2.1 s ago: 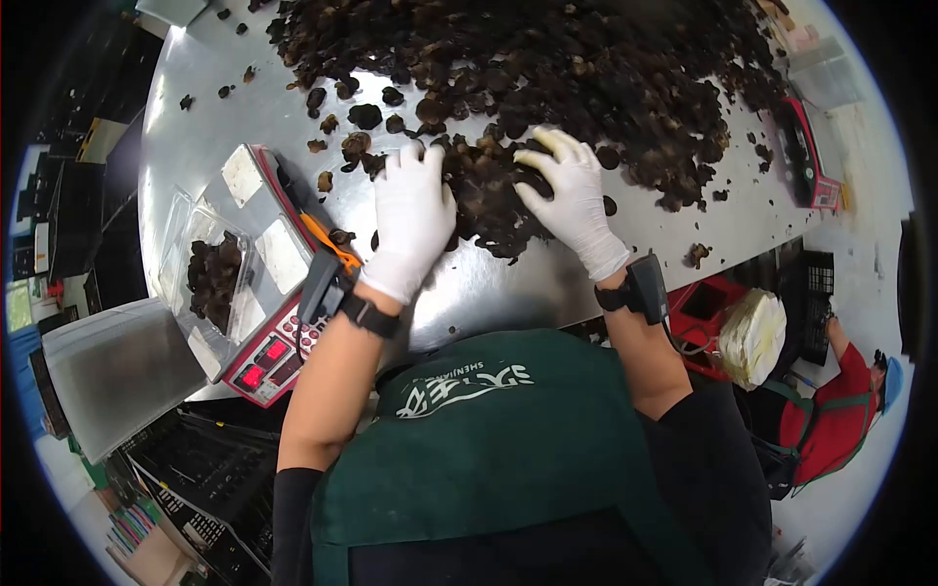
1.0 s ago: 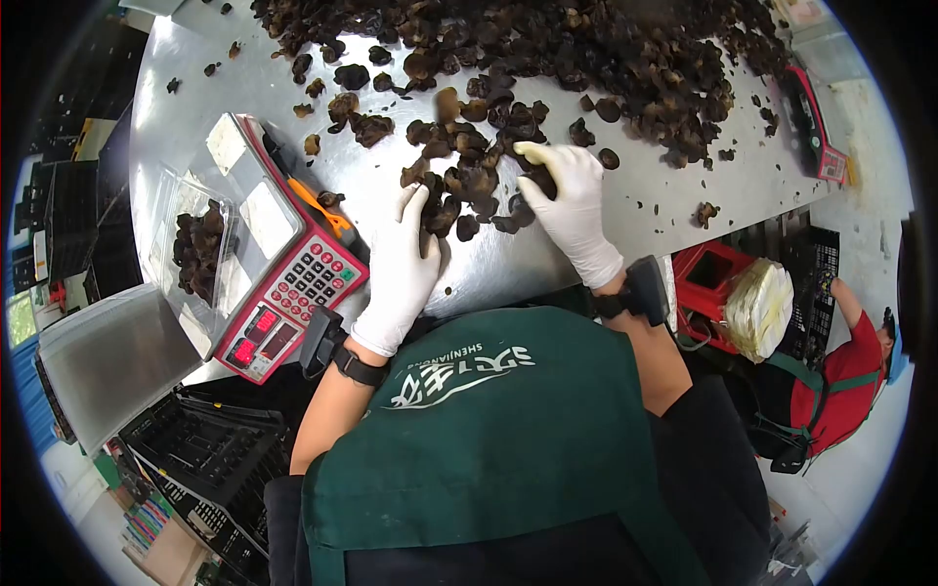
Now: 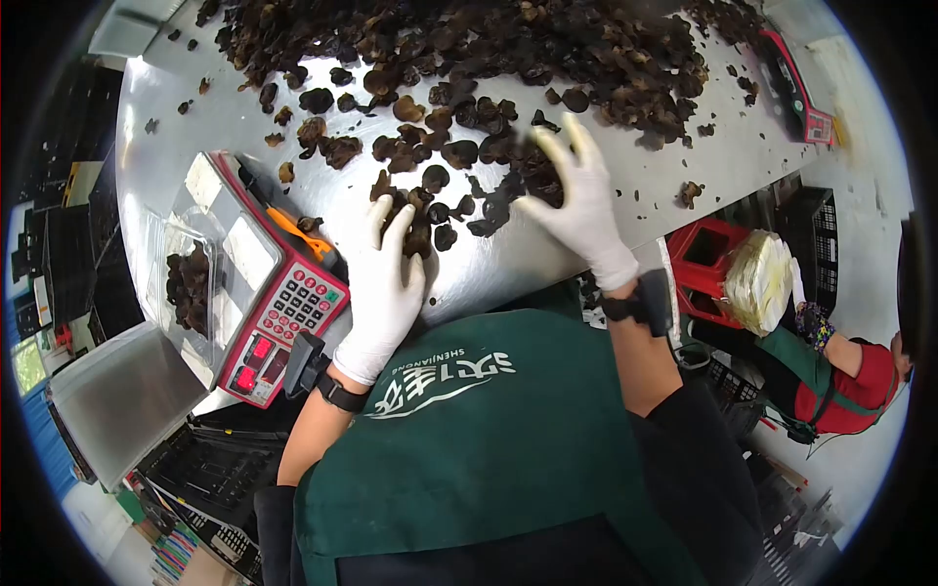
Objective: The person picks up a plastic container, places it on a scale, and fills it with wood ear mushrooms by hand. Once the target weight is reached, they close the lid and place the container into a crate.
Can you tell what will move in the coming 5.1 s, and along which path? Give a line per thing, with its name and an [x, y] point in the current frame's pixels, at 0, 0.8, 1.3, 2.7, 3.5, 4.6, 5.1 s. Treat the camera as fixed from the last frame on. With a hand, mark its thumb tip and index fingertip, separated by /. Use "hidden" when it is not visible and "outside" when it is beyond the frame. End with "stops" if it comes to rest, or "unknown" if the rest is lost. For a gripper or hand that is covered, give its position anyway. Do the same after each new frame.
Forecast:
clear plastic clamshell container: [186, 284] [186, 284] [186, 284] [186, 284] [219, 253] [198, 288] [185, 503]
handful of wood ear mushrooms: [541, 174] [565, 167] [531, 142] [164, 306] hidden hidden hidden
left hand: [410, 256]/[408, 208] [483, 130]/[502, 113] [493, 176]/[497, 157] [178, 349]/[136, 316] [142, 304]/[135, 302] [207, 367]/[183, 348] [229, 560]/[200, 535]
right hand: [523, 199]/[535, 136] [558, 170]/[565, 152] [526, 152]/[525, 123] [176, 302]/[147, 286] [331, 183]/[339, 187] [212, 249]/[208, 241] [178, 471]/[165, 403]

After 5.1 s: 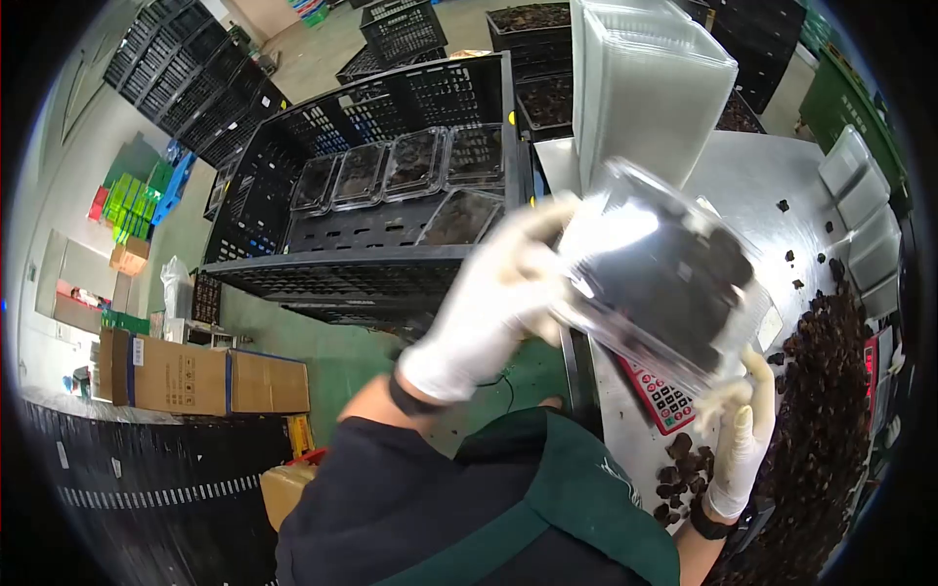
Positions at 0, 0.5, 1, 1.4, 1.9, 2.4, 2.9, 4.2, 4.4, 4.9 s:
clear plastic clamshell container: [660, 275] [387, 220] [403, 227] [407, 223] [407, 223] [407, 223] hidden hidden hidden hidden
clear plastic clamshell container: hidden hidden hidden hidden [625, 14] [758, 88] [734, 302] stops
left hand: [563, 289]/[564, 208] [337, 191]/[345, 200] [391, 239]/[366, 246] [417, 164]/[409, 154] [687, 61]/[681, 60] [796, 189]/[802, 180] [705, 358]/[724, 359] [675, 460]/[715, 446] [667, 471]/[707, 461] [684, 479]/[699, 480]
right hand: [747, 400]/[745, 349] [734, 392]/[730, 370] [736, 423]/[731, 408] [734, 448]/[732, 433] [739, 453]/[737, 438] [743, 431]/[739, 417] [708, 551]/[712, 539] [702, 466]/[709, 462] [714, 506]/[719, 499] outside

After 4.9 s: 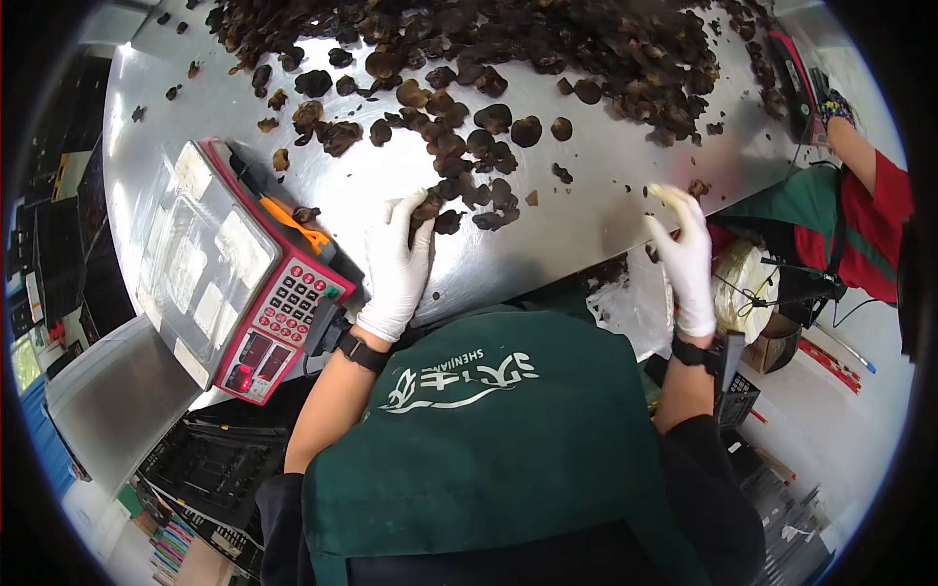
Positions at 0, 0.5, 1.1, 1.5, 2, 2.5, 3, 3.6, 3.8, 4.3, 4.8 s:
handful of wood ear mushrooms: [429, 212] [386, 222] [442, 228] [391, 251] [286, 261] [201, 272] hidden hidden hidden hidden hidden
left hand: [426, 219]/[423, 194] [385, 214]/[391, 200] [447, 232]/[446, 205] [388, 258]/[372, 243] [165, 304]/[157, 282] [408, 337]/[425, 309] [456, 250]/[461, 231] [479, 190]/[481, 176] [461, 198]/[460, 198] [143, 309]/[137, 290] [218, 351]/[151, 312]
right hand: [640, 221]/[645, 187] [454, 155]/[449, 127] [497, 235]/[487, 212] [434, 194]/[427, 184] [190, 312]/[157, 286] [521, 167]/[502, 148] [527, 166]/[515, 156] [549, 214]/[532, 199] [540, 243]/[525, 234] [180, 293]/[155, 272] [562, 193]/[567, 187]

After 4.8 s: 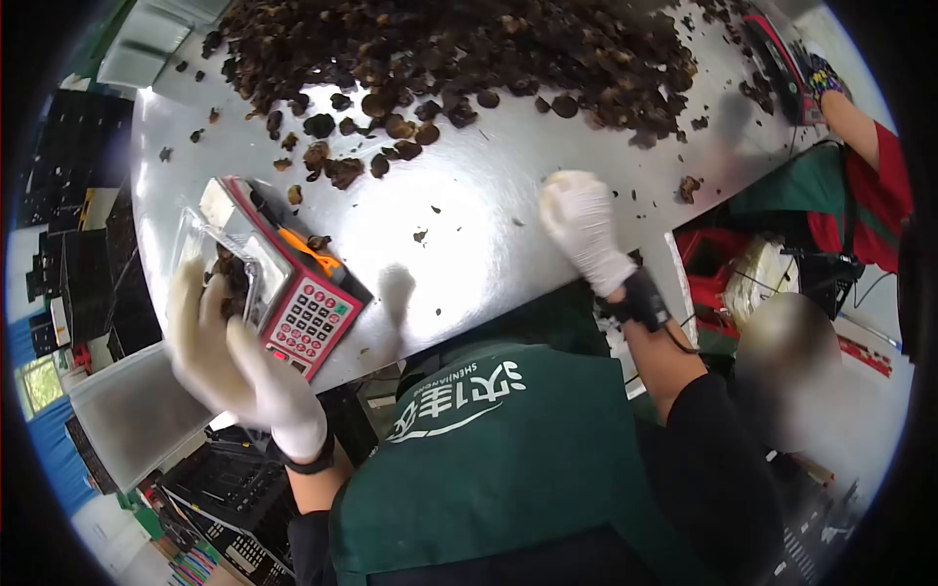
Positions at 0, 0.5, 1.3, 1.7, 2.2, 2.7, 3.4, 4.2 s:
right hand: [548, 204]/[552, 198] [640, 210]/[652, 194] [651, 137]/[671, 119] [483, 59]/[479, 41] [418, 99]/[417, 82] [421, 106]/[424, 99] [662, 209]/[672, 207] [460, 128]/[440, 87]

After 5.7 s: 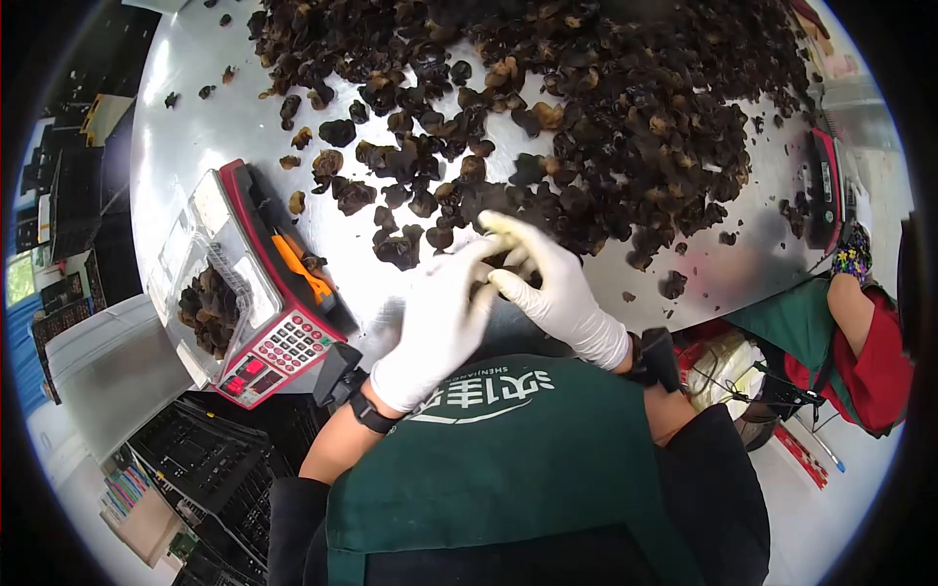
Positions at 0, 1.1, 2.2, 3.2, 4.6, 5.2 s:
left hand: [486, 285]/[490, 234] [476, 179]/[475, 167] [505, 237]/[521, 204] [465, 232]/[480, 210] [501, 271]/[510, 252] [333, 77]/[305, 52]
right hand: [494, 273]/[491, 235] [567, 131]/[566, 142] [655, 353]/[652, 339] [675, 333]/[669, 318] [554, 282]/[556, 257] [557, 100]/[555, 42]

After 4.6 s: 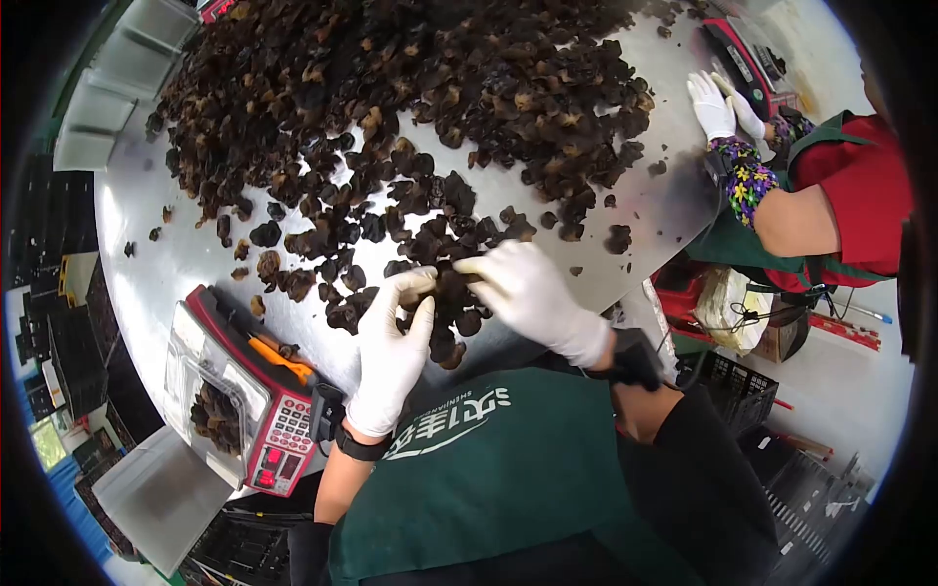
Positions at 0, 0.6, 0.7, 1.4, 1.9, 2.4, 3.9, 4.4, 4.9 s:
left hand: [423, 300]/[423, 281] [244, 189]/[215, 177] [245, 179]/[215, 165] [380, 269]/[357, 229] [424, 379]/[397, 334] [396, 314]/[370, 276] [395, 358]/[386, 345] [383, 343]/[374, 328] [388, 329]/[374, 305]
right hand: [480, 290]/[471, 267] [416, 129]/[393, 80] [382, 115]/[363, 68] [426, 271]/[397, 227] [478, 331]/[447, 284] [418, 282]/[399, 256] [428, 319]/[400, 314] [411, 265]/[400, 255] [423, 270]/[409, 257]

